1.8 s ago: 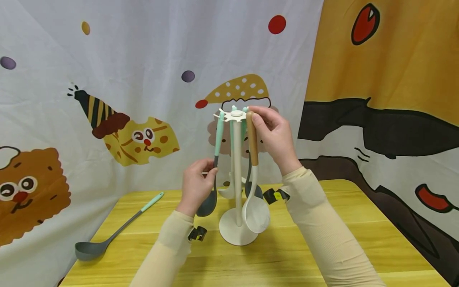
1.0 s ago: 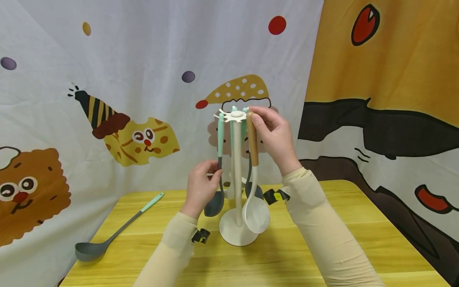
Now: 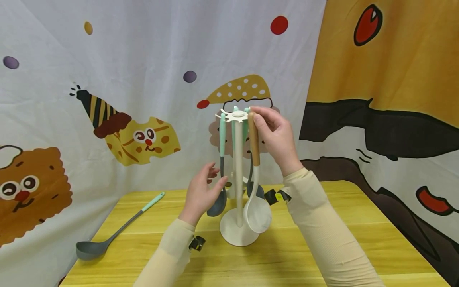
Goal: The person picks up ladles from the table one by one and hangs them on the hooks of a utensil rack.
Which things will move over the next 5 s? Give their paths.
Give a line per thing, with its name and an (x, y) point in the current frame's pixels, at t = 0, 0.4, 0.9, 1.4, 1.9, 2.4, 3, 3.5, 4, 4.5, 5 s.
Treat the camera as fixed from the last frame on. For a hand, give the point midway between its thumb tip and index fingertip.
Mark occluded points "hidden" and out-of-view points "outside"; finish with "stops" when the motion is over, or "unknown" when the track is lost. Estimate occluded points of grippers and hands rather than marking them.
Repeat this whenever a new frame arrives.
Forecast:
left hand: (222, 171) (219, 176) (216, 182) (208, 187) (199, 190) (189, 192) (177, 195) (163, 199) (154, 204) (146, 209) (139, 219)

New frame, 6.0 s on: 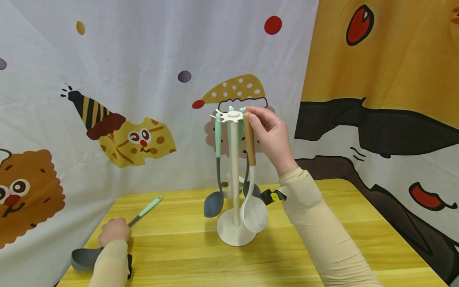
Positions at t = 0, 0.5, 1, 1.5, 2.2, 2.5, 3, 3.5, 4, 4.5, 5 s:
gray ladle with mint handle: (123, 230) (128, 229) (138, 219) (150, 209) (161, 199) (164, 196) (169, 188) (174, 186) (183, 183) (193, 181) (204, 178)
left hand: (124, 230) (130, 229) (143, 217) (152, 211) (162, 202) (165, 199) (170, 192) (177, 192) (186, 189) (197, 189) (208, 187)

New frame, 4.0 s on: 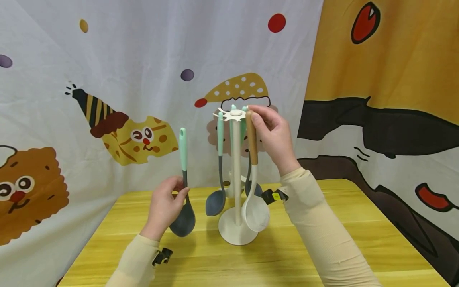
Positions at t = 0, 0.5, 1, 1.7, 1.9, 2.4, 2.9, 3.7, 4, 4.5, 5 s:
gray ladle with mint handle: (185, 182) (195, 180) (206, 177) (221, 177) (221, 177) (220, 174) (221, 174) (225, 177) (227, 176) stops
left hand: (188, 188) (200, 187) (210, 186) (224, 187) (224, 187) (224, 184) (225, 184) (229, 186) (230, 187) (231, 185) (223, 185)

